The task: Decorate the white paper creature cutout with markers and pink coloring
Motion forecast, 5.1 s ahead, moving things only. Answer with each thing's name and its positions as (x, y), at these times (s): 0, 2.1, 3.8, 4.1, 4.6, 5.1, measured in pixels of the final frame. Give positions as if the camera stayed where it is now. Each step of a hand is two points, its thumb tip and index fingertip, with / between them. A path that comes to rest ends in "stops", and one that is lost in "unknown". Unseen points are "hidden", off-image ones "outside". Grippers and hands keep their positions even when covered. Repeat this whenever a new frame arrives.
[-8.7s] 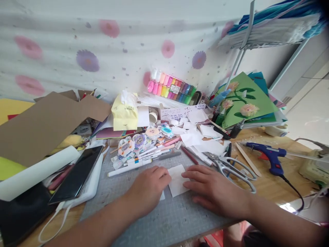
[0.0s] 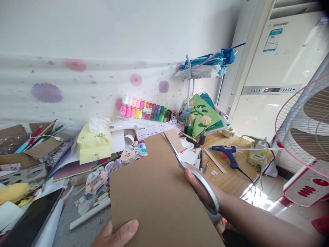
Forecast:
silver scissors: (191, 177) (207, 158) (181, 192) (172, 195) stops
small brown cardboard piece: hidden (181, 165) (136, 162) (143, 167) (146, 169) (146, 169)
right hand: (185, 166)/(171, 169) (205, 144)/(193, 150) (191, 194)/(178, 197) (179, 207)/(162, 203) (176, 211)/(164, 202) (173, 216)/(162, 202)

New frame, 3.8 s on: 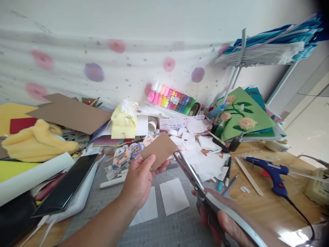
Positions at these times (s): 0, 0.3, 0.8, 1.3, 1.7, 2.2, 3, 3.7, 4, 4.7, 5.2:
silver scissors: (205, 199) (196, 202) (197, 202) (195, 203) (195, 203) (196, 202) (218, 195) (219, 181) (226, 178) (218, 177) (221, 172)
small brown cardboard piece: (159, 151) (166, 158) (168, 160) (168, 162) (167, 162) (171, 167) (159, 157) (193, 199) (198, 195) (194, 191) (193, 188)
left hand: (159, 154)/(158, 148) (163, 160)/(162, 154) (165, 162)/(164, 154) (166, 163)/(165, 153) (164, 163)/(165, 152) (170, 168)/(174, 156) (163, 159)/(162, 157) (198, 214)/(192, 206) (192, 192)/(195, 190) (189, 189)/(185, 192) (187, 186)/(181, 192)
right hand: (221, 210)/(198, 201) (209, 225)/(182, 204) (205, 228)/(183, 203) (197, 228)/(182, 203) (196, 234)/(180, 200) (196, 236)/(181, 203) (220, 215)/(205, 195) (200, 201)/(202, 173) (205, 193)/(207, 171) (201, 190)/(204, 167) (200, 186)/(206, 160)

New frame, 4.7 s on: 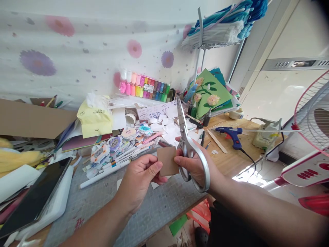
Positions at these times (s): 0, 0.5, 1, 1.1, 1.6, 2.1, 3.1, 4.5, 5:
silver scissors: (187, 145) (188, 141) (182, 144) (180, 145) (180, 148) (191, 145) (191, 148) stops
small brown cardboard piece: (168, 161) (165, 158) (165, 162) (165, 164) (171, 169) (170, 164) (172, 165) stops
left hand: (163, 161)/(162, 165) (162, 159)/(158, 166) (160, 163)/(162, 162) (165, 167)/(163, 167) (172, 167)/(174, 171) (169, 166)/(169, 163) (170, 167)/(168, 176) stops
right hand: (174, 159)/(177, 142) (172, 156)/(177, 135) (171, 159)/(173, 140) (168, 163)/(170, 142) (172, 164)/(170, 146) (181, 157)/(182, 141) (180, 162)/(182, 152) (180, 164)/(181, 154) (180, 165)/(179, 147)

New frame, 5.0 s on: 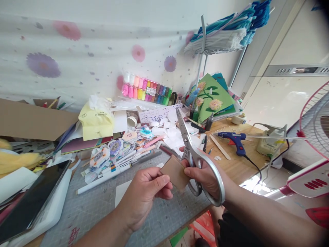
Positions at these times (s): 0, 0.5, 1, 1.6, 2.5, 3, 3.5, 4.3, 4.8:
silver scissors: (193, 155) (192, 154) (183, 165) (187, 157) (180, 182) (178, 184) (175, 186) stops
small brown cardboard piece: (175, 172) (176, 173) (174, 189) (158, 173) (139, 160) (137, 158) (136, 159) stops
left hand: (173, 175)/(170, 185) (173, 176)/(170, 185) (177, 184)/(176, 194) (167, 168)/(166, 182) (147, 154)/(146, 163) (144, 152)/(143, 159) (144, 152)/(143, 159) (143, 153)/(142, 159) (144, 154)/(143, 162)
right hand: (183, 172)/(181, 152) (184, 170)/(184, 161) (182, 187)/(176, 172) (174, 172)/(176, 155) (186, 196)/(170, 179) unknown

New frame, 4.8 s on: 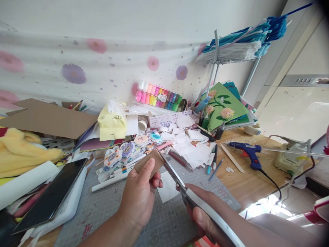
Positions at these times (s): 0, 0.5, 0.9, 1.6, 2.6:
silver scissors: (188, 195) (188, 197) (190, 197) (187, 195) (200, 171)
small brown cardboard piece: (150, 164) (150, 165) (151, 165) (153, 168) (169, 180)
left hand: (158, 158)/(156, 166) (157, 158)/(155, 168) (159, 159)/(155, 168) (165, 162)/(161, 177) (178, 178)/(178, 195)
right hand: (193, 217)/(175, 197) (186, 219)/(174, 205) (185, 220)/(181, 209) (187, 216)/(175, 201) (183, 185)/(184, 166)

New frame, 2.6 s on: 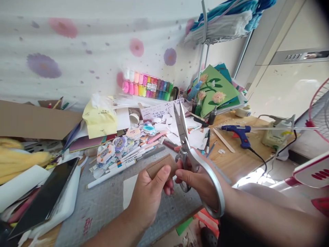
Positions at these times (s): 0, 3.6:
left hand: (170, 166)/(171, 182) (169, 171)/(167, 175)

